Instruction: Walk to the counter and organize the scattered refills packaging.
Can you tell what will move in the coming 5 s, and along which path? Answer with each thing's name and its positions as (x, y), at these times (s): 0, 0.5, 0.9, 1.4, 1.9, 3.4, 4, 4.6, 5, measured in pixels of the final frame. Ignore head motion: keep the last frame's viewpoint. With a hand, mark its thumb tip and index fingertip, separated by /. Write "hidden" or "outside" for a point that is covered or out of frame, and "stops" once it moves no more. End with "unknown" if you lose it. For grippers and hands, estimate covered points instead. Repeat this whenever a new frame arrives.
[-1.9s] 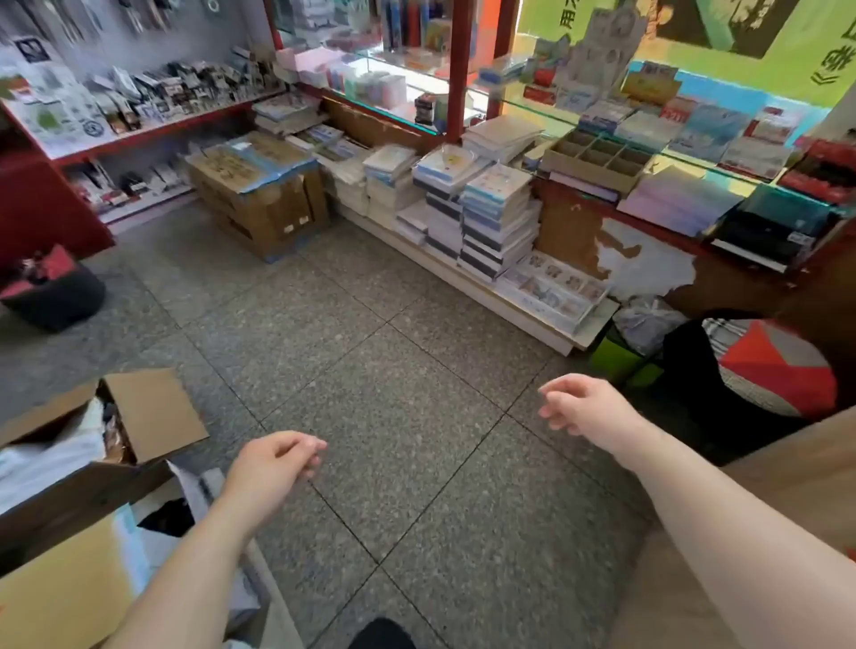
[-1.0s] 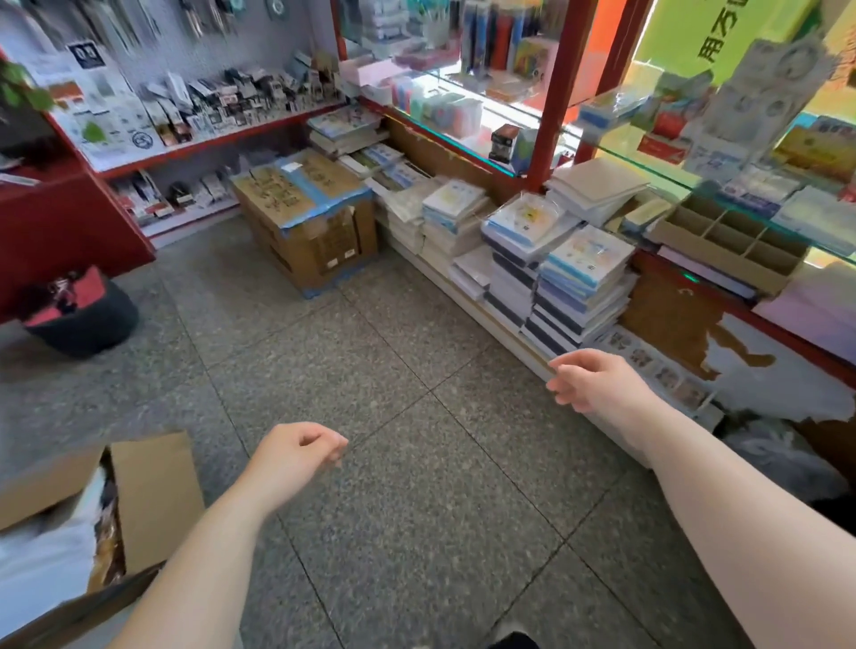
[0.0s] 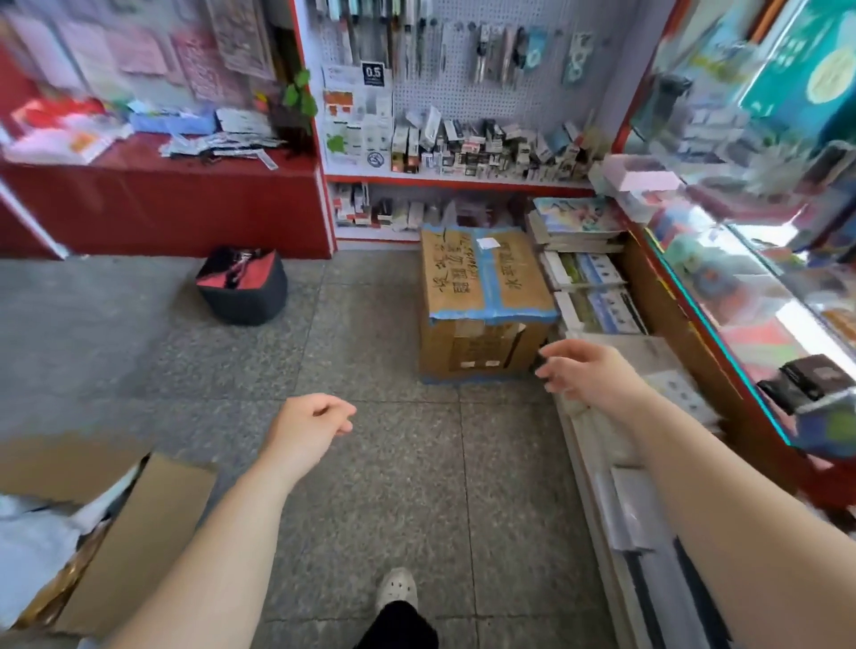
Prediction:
left hand: (344, 404)/(358, 412) (328, 237)/(338, 246) (289, 185)/(298, 190) (205, 146)/(207, 139) (148, 110)/(155, 112) (224, 144)/(223, 149) (222, 144)/(224, 147) (220, 143)/(223, 149) (195, 133)/(189, 127)
right hand: (548, 355)/(533, 349) (442, 189)/(433, 193) (366, 135)/(360, 137) (274, 113)/(265, 107) (224, 86)/(219, 90) (252, 154)/(257, 157) (255, 154)/(258, 153) (256, 158)/(256, 156) (261, 143)/(265, 137)

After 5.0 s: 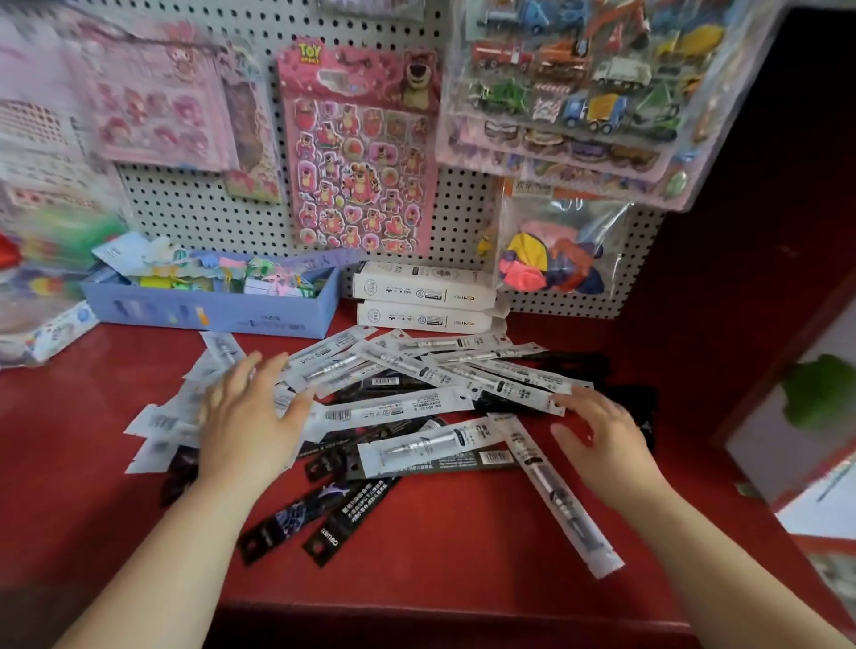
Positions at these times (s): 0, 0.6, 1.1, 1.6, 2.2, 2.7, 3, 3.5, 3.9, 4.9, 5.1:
bunch of white refill packets: hidden hidden hidden (401, 362) (372, 379) (384, 397) (405, 383) (443, 338) (472, 308) (469, 318) (490, 292)
left hand: (304, 380)/(282, 346) (362, 412)/(325, 370) (377, 406)/(370, 369) (357, 410)/(381, 338) (381, 437)/(382, 384) (377, 428)/(376, 378) (388, 413)/(374, 372) (405, 373)/(388, 331) (375, 357)/(352, 300) (405, 297)/(424, 297) (406, 294)/(423, 284)
right hand: (551, 419)/(551, 385) (532, 431)/(549, 400) (536, 397)/(539, 373) (436, 384)/(446, 358) (394, 342)/(400, 317) (404, 392)/(395, 375) (453, 390)/(441, 366) (481, 326)/(475, 318) (503, 316)/(497, 307) (460, 324)/(460, 306) (470, 316)/(460, 291)

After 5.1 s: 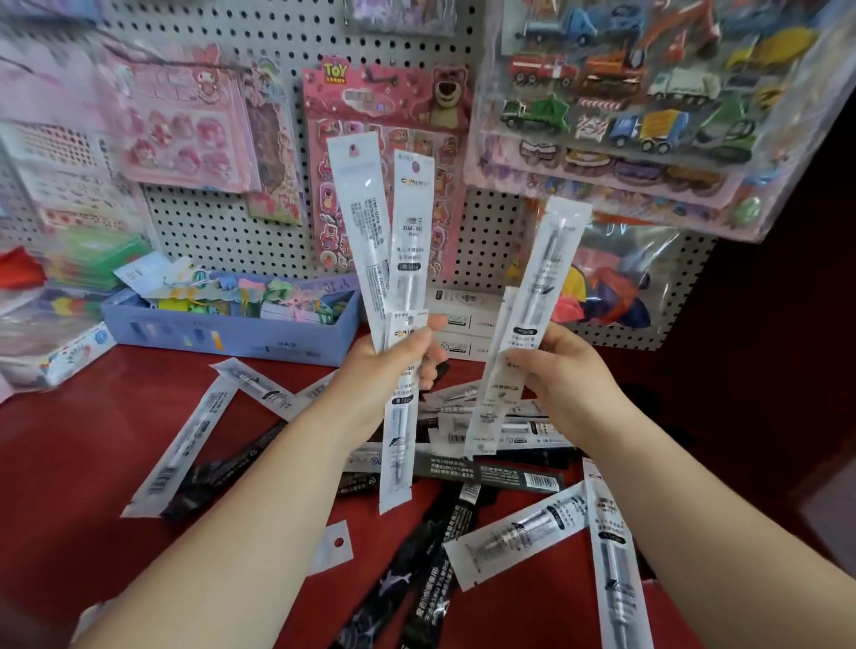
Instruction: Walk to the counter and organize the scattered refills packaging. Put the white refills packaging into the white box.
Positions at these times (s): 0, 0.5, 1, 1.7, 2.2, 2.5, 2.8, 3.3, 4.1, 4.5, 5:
white refill box: (461, 310) (461, 310) (461, 310) (461, 310) (461, 310) (461, 310) (461, 310) (461, 310) (461, 310) (480, 312) (475, 323)
bunch of white refill packets: (524, 328) (520, 367) (456, 380) (493, 342) (467, 353) (474, 342) (477, 381) (472, 384) (582, 380) (594, 416) (617, 406)
left hand: (429, 328)/(449, 318) (421, 359)/(439, 356) (483, 398)/(451, 430) (515, 398)/(513, 375) (494, 400)/(487, 388) (487, 401)/(493, 396) (492, 424)/(497, 426) (493, 430)/(493, 400) (477, 411)/(476, 384) (459, 328)/(462, 292) (470, 344)/(460, 294)
right hand: (500, 353)/(490, 326) (506, 386)/(502, 375) (508, 364)/(487, 362) (452, 333)/(458, 332) (452, 331)/(501, 280) (457, 304)/(471, 284) (464, 327)/(467, 311) (448, 349)/(455, 326) (537, 373)/(534, 374) (559, 395)/(556, 386) (588, 384)/(589, 374)

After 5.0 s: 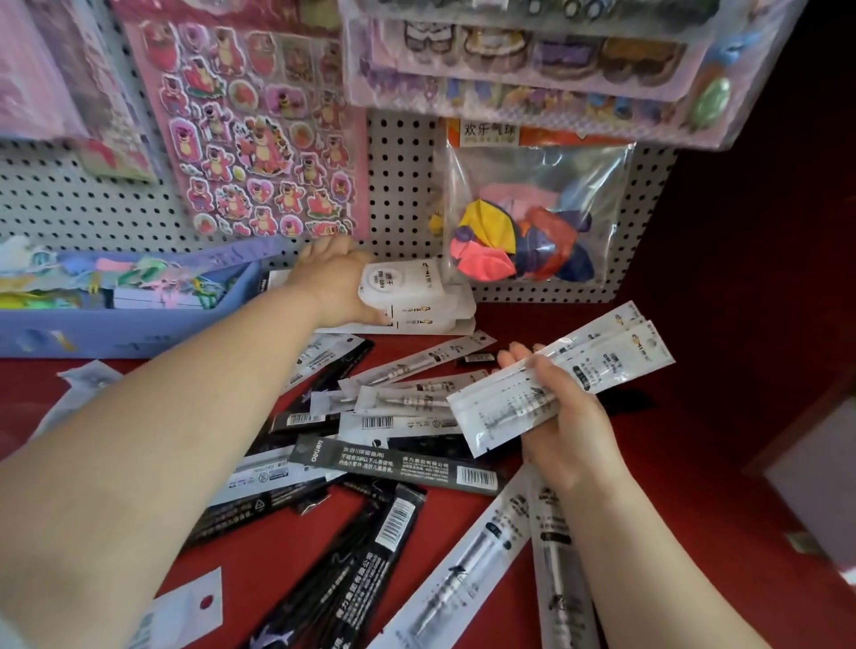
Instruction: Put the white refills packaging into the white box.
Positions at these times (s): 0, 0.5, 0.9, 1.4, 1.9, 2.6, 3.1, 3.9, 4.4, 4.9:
white refill box: (384, 290) (250, 334) hidden hidden (409, 642) (431, 637) (429, 605) (397, 529) (272, 431) outside
bunch of white refill packets: (562, 379) (594, 360) (668, 341) (753, 380) (763, 437) (674, 442) (626, 450) hidden hidden hidden
left hand: (392, 316)/(378, 255) (316, 368)/(289, 292) (359, 503)/(337, 363) (408, 549)/(384, 400) (439, 529)/(384, 411) (449, 554)/(410, 422) (447, 555)/(412, 408) (427, 536)/(394, 398) (298, 464)/(258, 377) outside
right hand: (527, 355)/(528, 342) (529, 339)/(529, 327) (594, 301)/(602, 278) (670, 331)/(682, 316) (683, 381)/(698, 369) (561, 432)/(531, 424) (600, 424)/(616, 452) (537, 433)/(487, 461) (451, 533)/(424, 516) outside

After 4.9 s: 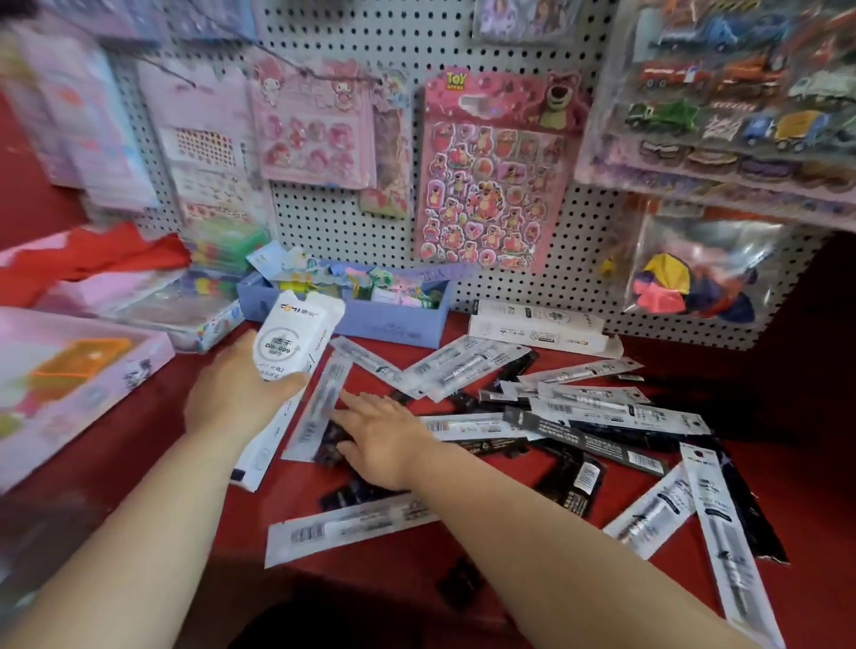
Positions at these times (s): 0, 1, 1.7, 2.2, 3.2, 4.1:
white refill box: (278, 368) (260, 403) stops
bunch of white refill packets: hidden (395, 396) (418, 388) (442, 396) (396, 378) (455, 371)
left hand: (308, 373)/(277, 345) (397, 393)/(404, 351) (403, 379)/(434, 374) (453, 392)/(427, 366) (412, 387)/(403, 380) (468, 347)/(490, 359)
right hand: (339, 435)/(328, 397) (503, 384)/(460, 342) (479, 364)/(461, 360) (543, 385)/(537, 346) (458, 395)/(503, 371) (469, 321)/(448, 338)

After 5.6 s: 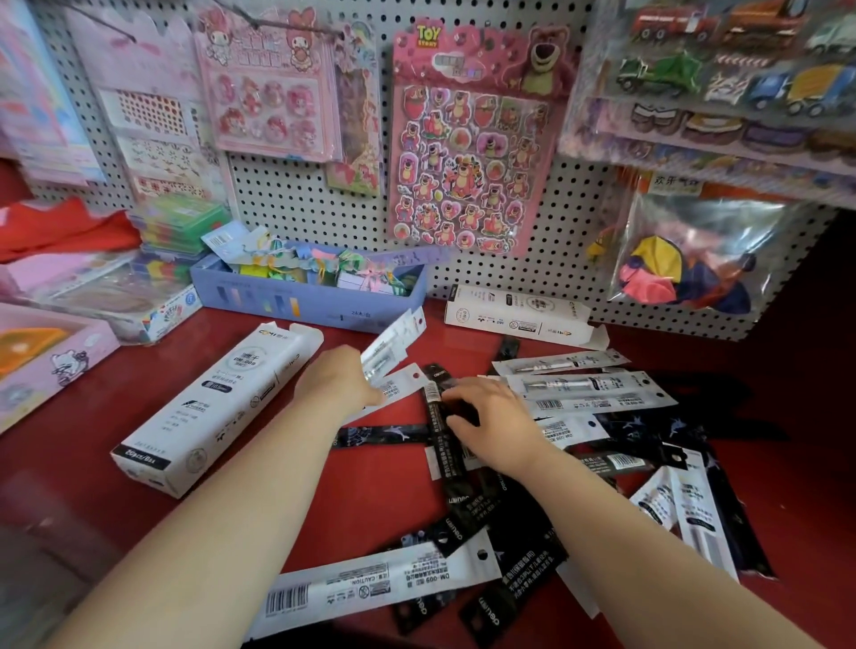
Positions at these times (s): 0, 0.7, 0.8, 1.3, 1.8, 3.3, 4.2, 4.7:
bunch of white refill packets: (381, 355) (378, 332) (399, 323) (515, 320) (525, 335) (479, 309) (475, 325) (541, 308)
small bunch of white refill packets: (588, 392) (560, 392) (570, 393) (572, 392) (577, 392) (617, 461) (665, 418) (693, 353)
left hand: (384, 396)/(360, 377) (386, 357)/(375, 347) (406, 348)/(392, 329) (514, 354)/(512, 343) (534, 370)/(510, 324) (499, 346)/(515, 328) (502, 368)/(503, 377) (557, 354)/(561, 362)
right hand: (446, 410)/(435, 384) (546, 407)/(547, 364) (576, 412)/(579, 362) (616, 388)/(574, 360) (613, 393)/(593, 379) (595, 419)/(678, 401) (641, 420)/(648, 392) (650, 362)/(648, 340)

